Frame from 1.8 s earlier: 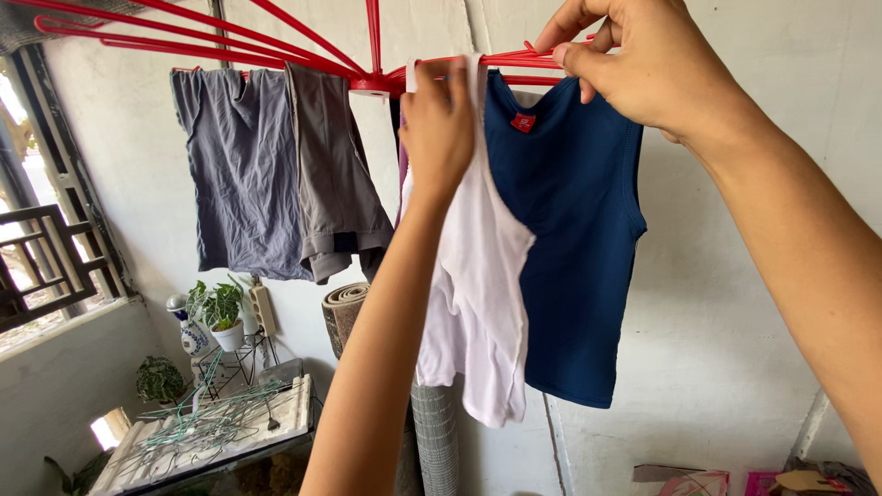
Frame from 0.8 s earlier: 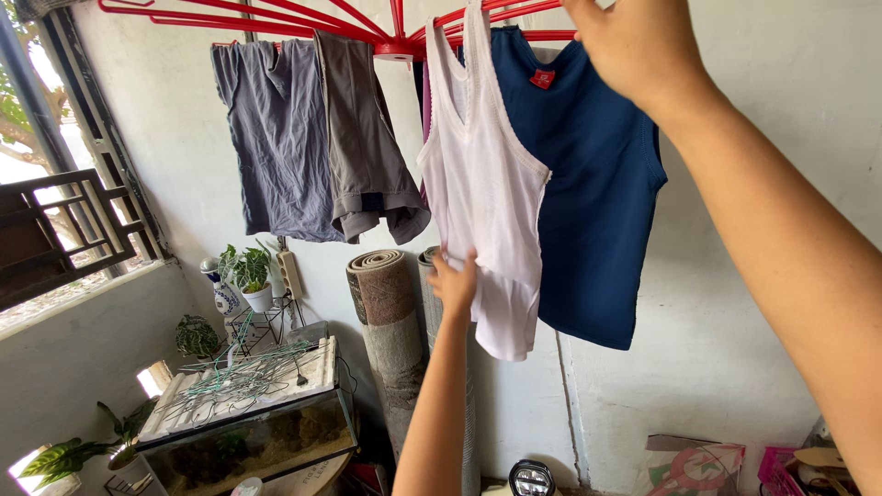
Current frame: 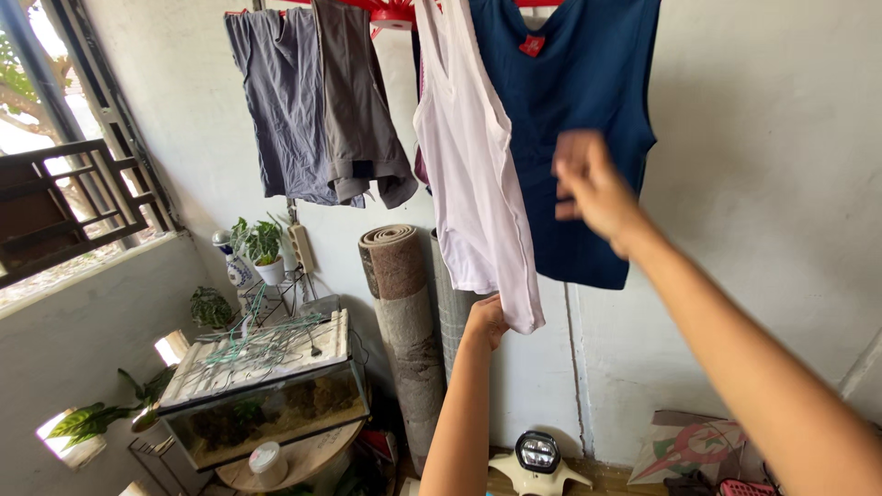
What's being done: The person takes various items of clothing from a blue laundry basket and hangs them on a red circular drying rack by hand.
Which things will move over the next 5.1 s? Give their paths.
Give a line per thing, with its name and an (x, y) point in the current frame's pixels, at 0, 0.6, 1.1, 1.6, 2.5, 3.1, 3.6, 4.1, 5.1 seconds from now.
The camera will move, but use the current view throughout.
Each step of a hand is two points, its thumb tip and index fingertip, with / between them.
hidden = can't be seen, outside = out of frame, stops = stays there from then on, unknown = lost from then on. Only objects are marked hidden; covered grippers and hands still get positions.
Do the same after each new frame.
white tank top: (471, 172) (468, 209) (472, 260) (341, 369) stops
pink underwear: hidden hidden hidden outside outside outside outside outside (466, 457)
left hand: (512, 300)/(514, 293) (470, 316)/(471, 313) (454, 373)/(455, 366) outside outside outside outside outside (451, 430)/(426, 364)
right hand: (559, 169)/(563, 149) (530, 301)/(526, 305) (543, 327)/(536, 323) outside (419, 475)/(414, 475) outside outside outside (491, 401)/(480, 349)

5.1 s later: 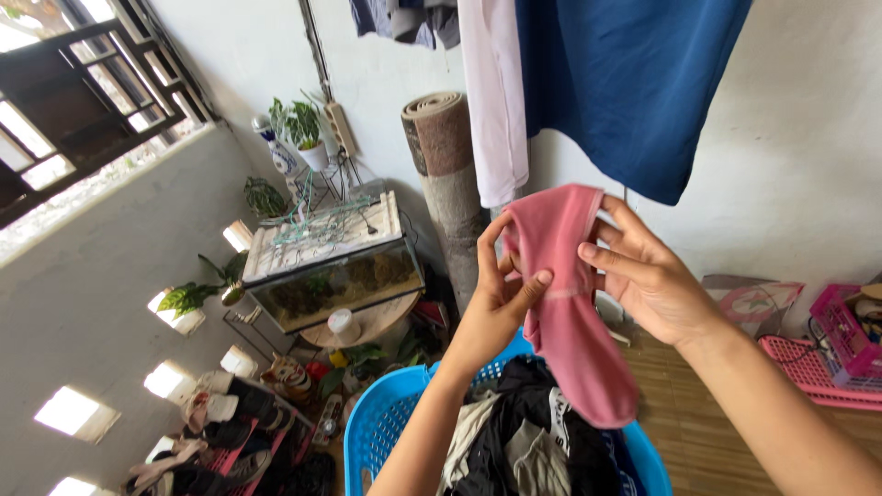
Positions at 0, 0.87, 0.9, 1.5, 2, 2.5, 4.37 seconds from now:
pink underwear: (568, 296) (790, 23) (799, 6) outside outside outside outside
left hand: (544, 277)/(511, 220) outside outside outside outside outside outside
right hand: (588, 247)/(570, 201) outside outside outside outside outside outside

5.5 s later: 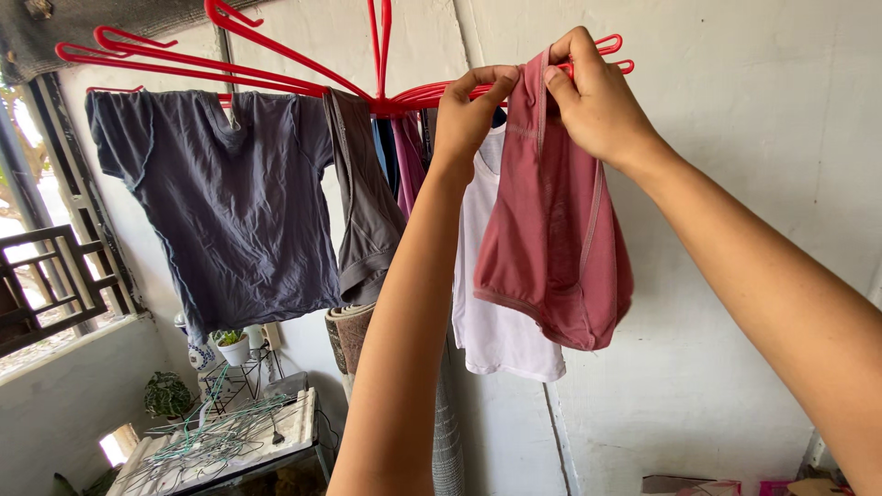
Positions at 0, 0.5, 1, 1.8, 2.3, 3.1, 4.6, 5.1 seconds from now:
pink underwear: (554, 220) (575, 210) (521, 198) (502, 206) (450, 186) (458, 191) (417, 199) (335, 276)
red circular drying rack: (382, 106) (387, 102) (387, 105) (386, 102) (387, 101) (388, 104) (357, 111) hidden
left hand: (511, 71)/(515, 77) (522, 89)/(529, 100) (446, 110)/(450, 113) (446, 74)/(463, 82) (398, 106)/(410, 137) (420, 124)/(420, 117) (391, 215)/(376, 203) (377, 297)/(372, 285)
right hand: (548, 69)/(555, 64) (561, 74)/(557, 63) (563, 61)/(561, 61) (562, 65)/(558, 67) (570, 49)/(562, 48) (571, 53)/(561, 50) (529, 56)/(540, 71) unknown

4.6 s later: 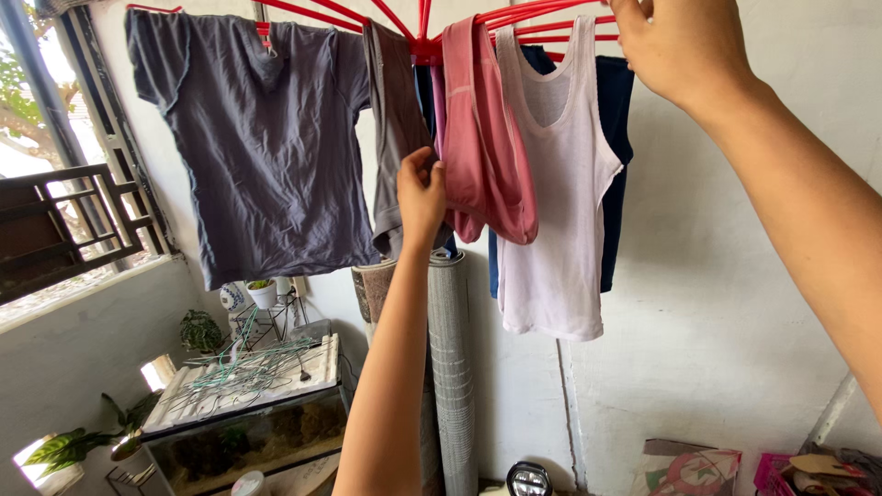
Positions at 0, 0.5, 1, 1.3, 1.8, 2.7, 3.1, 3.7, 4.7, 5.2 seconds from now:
pink underwear: (482, 145) (414, 210) (414, 210) hidden hidden hidden hidden hidden hidden hidden
left hand: (437, 166)/(422, 153) (422, 245)/(416, 234) (387, 327)/(388, 315) (376, 471)/(381, 454) outside outside outside outside outside outside

